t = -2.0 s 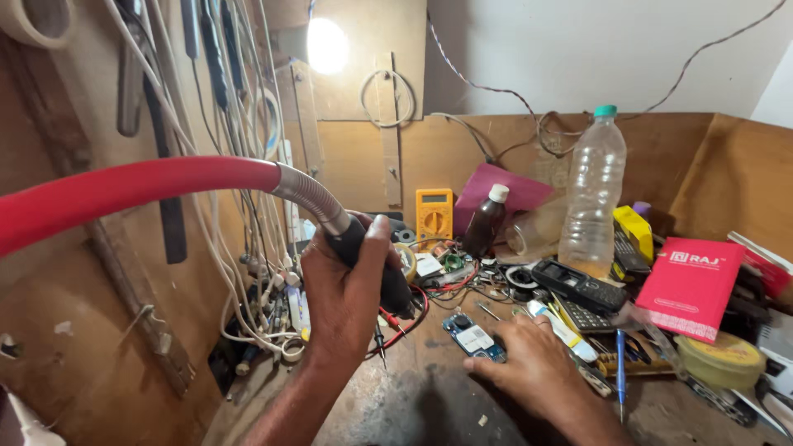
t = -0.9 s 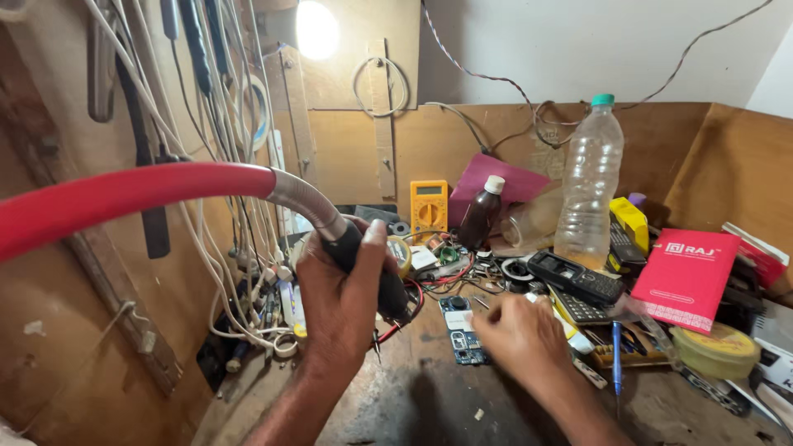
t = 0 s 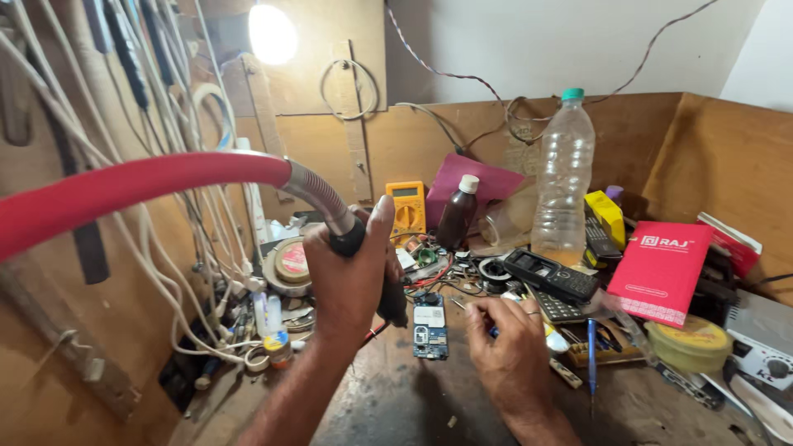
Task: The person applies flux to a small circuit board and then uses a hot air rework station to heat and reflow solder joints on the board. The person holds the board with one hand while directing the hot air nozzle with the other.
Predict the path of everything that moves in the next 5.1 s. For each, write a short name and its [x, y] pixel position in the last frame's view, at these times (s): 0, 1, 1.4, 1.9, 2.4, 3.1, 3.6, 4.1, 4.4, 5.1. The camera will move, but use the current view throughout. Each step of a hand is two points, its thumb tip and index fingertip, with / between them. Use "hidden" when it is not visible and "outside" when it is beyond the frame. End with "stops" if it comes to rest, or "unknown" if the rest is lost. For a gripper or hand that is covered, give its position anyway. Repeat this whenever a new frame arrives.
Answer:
hot air gun with red hose: [349, 238] [383, 227] [389, 221] [390, 209] [376, 223] [390, 225] [369, 217] [385, 219] [384, 214] [378, 218]
left hand: [387, 207]/[386, 245] [417, 208]/[412, 235] [421, 202]/[418, 231] [416, 196]/[417, 224] [408, 199]/[407, 227] [419, 202]/[418, 231] [410, 200]/[409, 231] [415, 204]/[414, 235] stops

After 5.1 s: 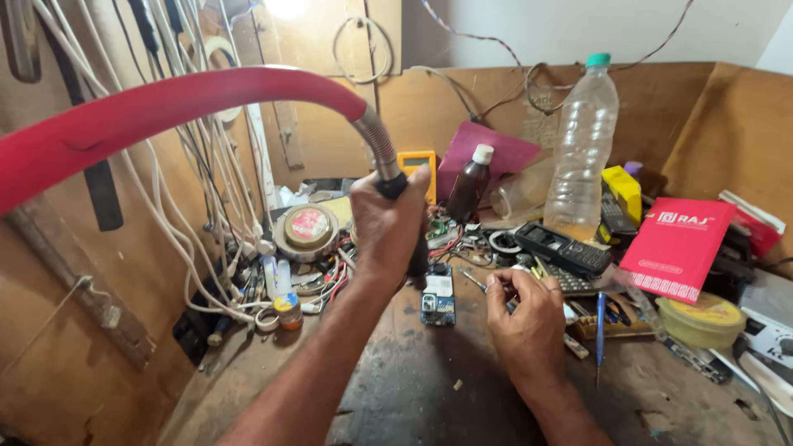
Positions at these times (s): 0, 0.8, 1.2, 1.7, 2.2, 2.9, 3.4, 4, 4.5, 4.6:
hot air gun with red hose: [392, 187] [406, 198] [413, 192] [396, 195] [390, 186] [388, 192] [402, 188] [404, 190] [399, 197] [408, 193]

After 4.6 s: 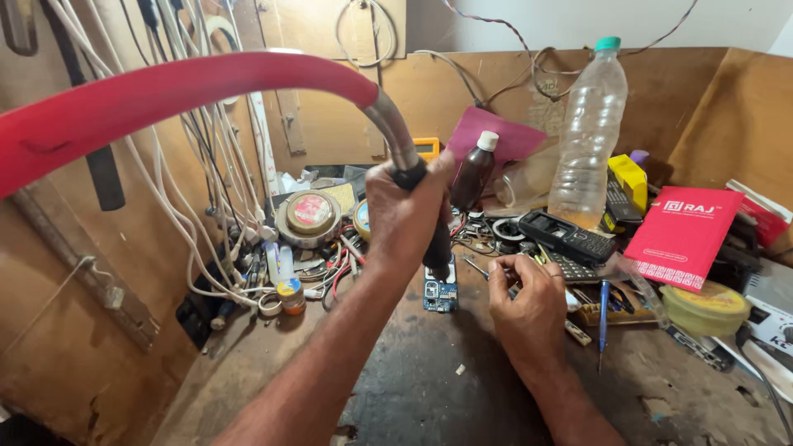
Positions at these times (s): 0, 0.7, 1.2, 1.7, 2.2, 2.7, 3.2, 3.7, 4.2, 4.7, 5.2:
hot air gun with red hose: [409, 176] [394, 169] [409, 181] [381, 174] [407, 175] [397, 179] [397, 168] [413, 178] [394, 177] [406, 168] [398, 176]

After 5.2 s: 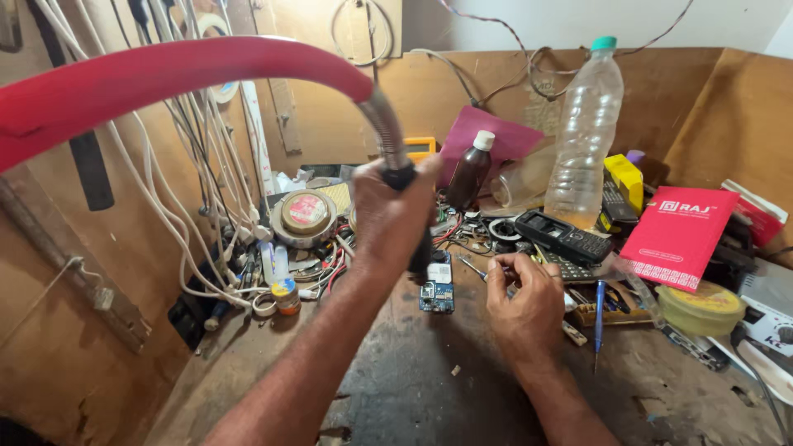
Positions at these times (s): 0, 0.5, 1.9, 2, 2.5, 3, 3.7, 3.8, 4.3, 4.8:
hot air gun with red hose: [399, 176] [397, 168] [390, 174] [408, 184] [403, 168] [404, 178] [421, 174] [409, 164] [407, 178] [392, 163]

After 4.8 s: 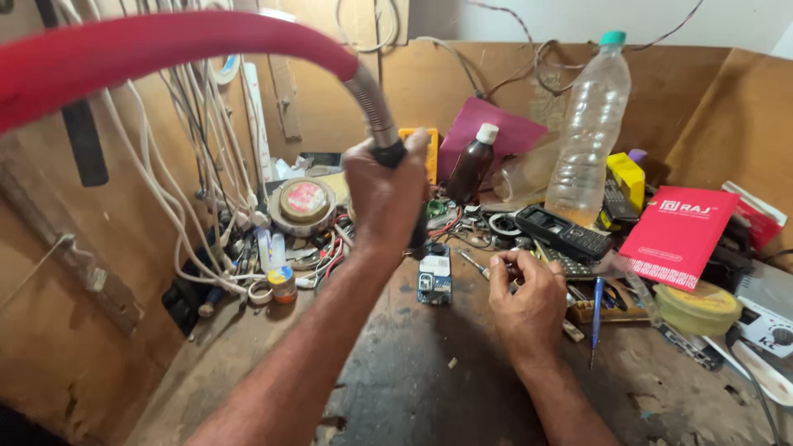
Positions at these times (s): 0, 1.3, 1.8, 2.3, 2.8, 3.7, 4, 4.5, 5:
hot air gun with red hose: [389, 155] [388, 159] [410, 162] [388, 154] [421, 166] [404, 165] [407, 162] [391, 149] [408, 155]
left hand: [428, 137]/[426, 172] [436, 138]/[434, 175] [445, 144]/[439, 177] [431, 137]/[432, 171] [452, 146]/[443, 182] [449, 140]/[444, 173] [448, 142]/[444, 175] [434, 136]/[434, 167] [442, 136]/[442, 164]

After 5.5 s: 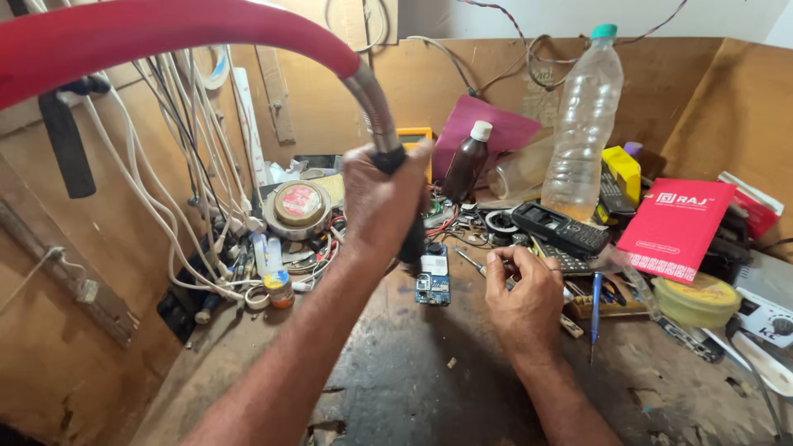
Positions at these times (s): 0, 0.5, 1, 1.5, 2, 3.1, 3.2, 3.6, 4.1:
hot air gun with red hose: [389, 160] [384, 150] [409, 150] [405, 159] [386, 151] [382, 151] [397, 158] [406, 154] [390, 149]

